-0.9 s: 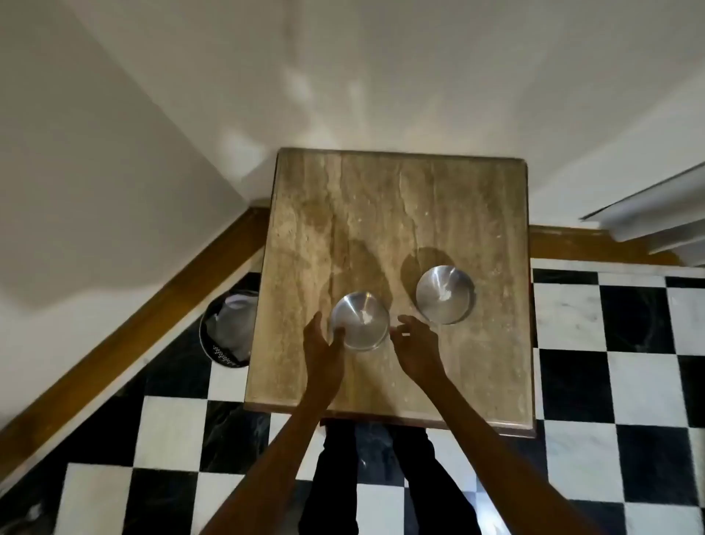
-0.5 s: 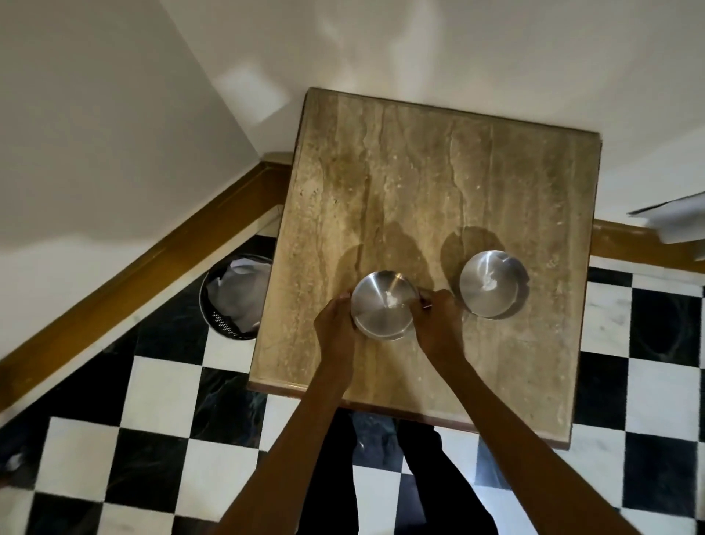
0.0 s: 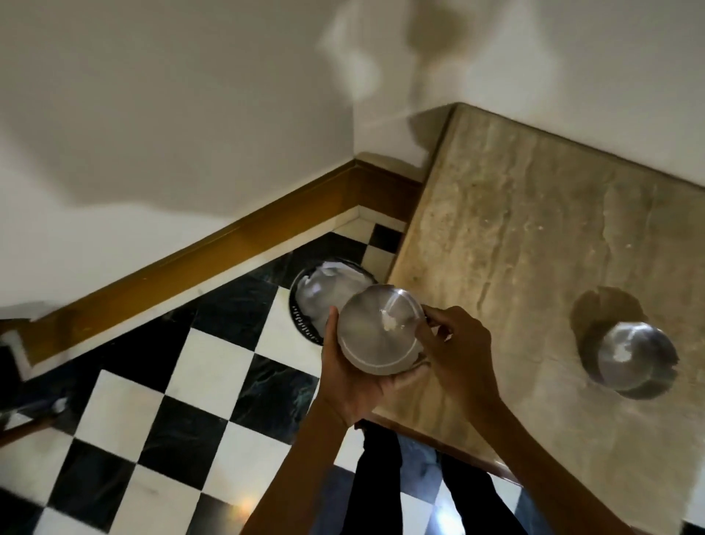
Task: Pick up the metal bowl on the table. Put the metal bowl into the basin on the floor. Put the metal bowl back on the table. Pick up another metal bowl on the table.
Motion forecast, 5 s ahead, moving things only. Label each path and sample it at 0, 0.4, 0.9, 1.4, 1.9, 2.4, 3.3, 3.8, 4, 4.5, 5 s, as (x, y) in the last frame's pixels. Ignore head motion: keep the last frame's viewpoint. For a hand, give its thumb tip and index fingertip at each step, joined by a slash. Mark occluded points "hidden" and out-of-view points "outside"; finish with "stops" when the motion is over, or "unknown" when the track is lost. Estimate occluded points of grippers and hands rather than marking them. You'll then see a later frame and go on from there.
round steel bowl: (381, 329) (330, 293) (327, 294) (329, 298) (337, 299) (370, 318) (556, 249) (577, 216) stops
round steel bowl: (633, 360) (633, 360) (633, 360) (633, 360) (633, 360) (633, 360) (633, 360) (633, 360) (623, 362) (601, 359) (421, 357)
left hand: (348, 309)/(400, 318) (323, 272)/(335, 279) (351, 317)/(319, 269) (357, 326)/(321, 279) (361, 314)/(324, 271) (334, 292)/(363, 289) (541, 243)/(537, 240) (568, 254)/(550, 240) (594, 337)/(580, 321) (575, 358)/(577, 359) (394, 343)/(442, 346)
right hand: (414, 319)/(415, 316) (355, 284)/(351, 266) (322, 343)/(324, 288) (324, 341)/(326, 285) (329, 341)/(331, 286) (404, 304)/(399, 285) (590, 270)/(587, 273) (678, 290)/(673, 276) (687, 354)/(682, 342) (670, 381)/(660, 370) (471, 369)/(468, 359)

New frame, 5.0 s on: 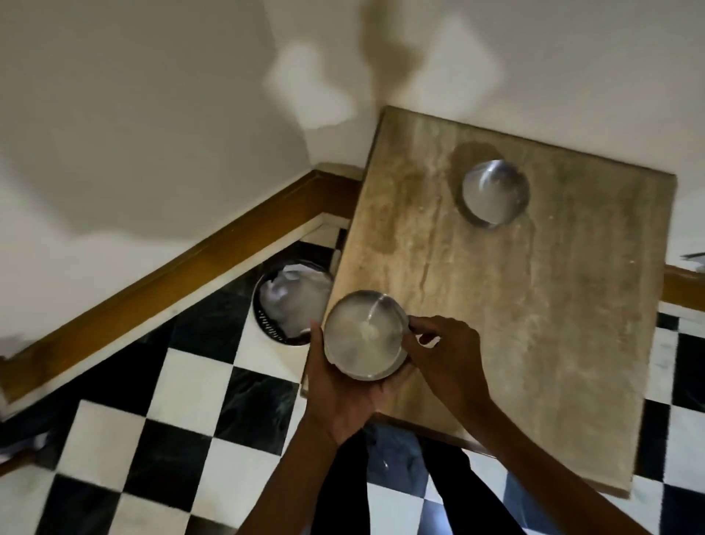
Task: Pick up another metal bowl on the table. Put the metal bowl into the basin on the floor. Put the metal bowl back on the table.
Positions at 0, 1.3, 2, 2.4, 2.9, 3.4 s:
round steel bowl: (366, 335) (294, 296) (294, 296) (294, 292) (414, 312) (533, 273)
left hand: (328, 319)/(382, 322) (304, 315)/(279, 273) (306, 311)/(279, 272) (289, 293)/(279, 275) (393, 286)/(391, 288) (534, 271)/(519, 264)
right hand: (403, 336)/(399, 327) (268, 337)/(276, 282) (270, 335)/(284, 279) (309, 291)/(322, 259) (447, 321)/(446, 299) (581, 294)/(574, 293)

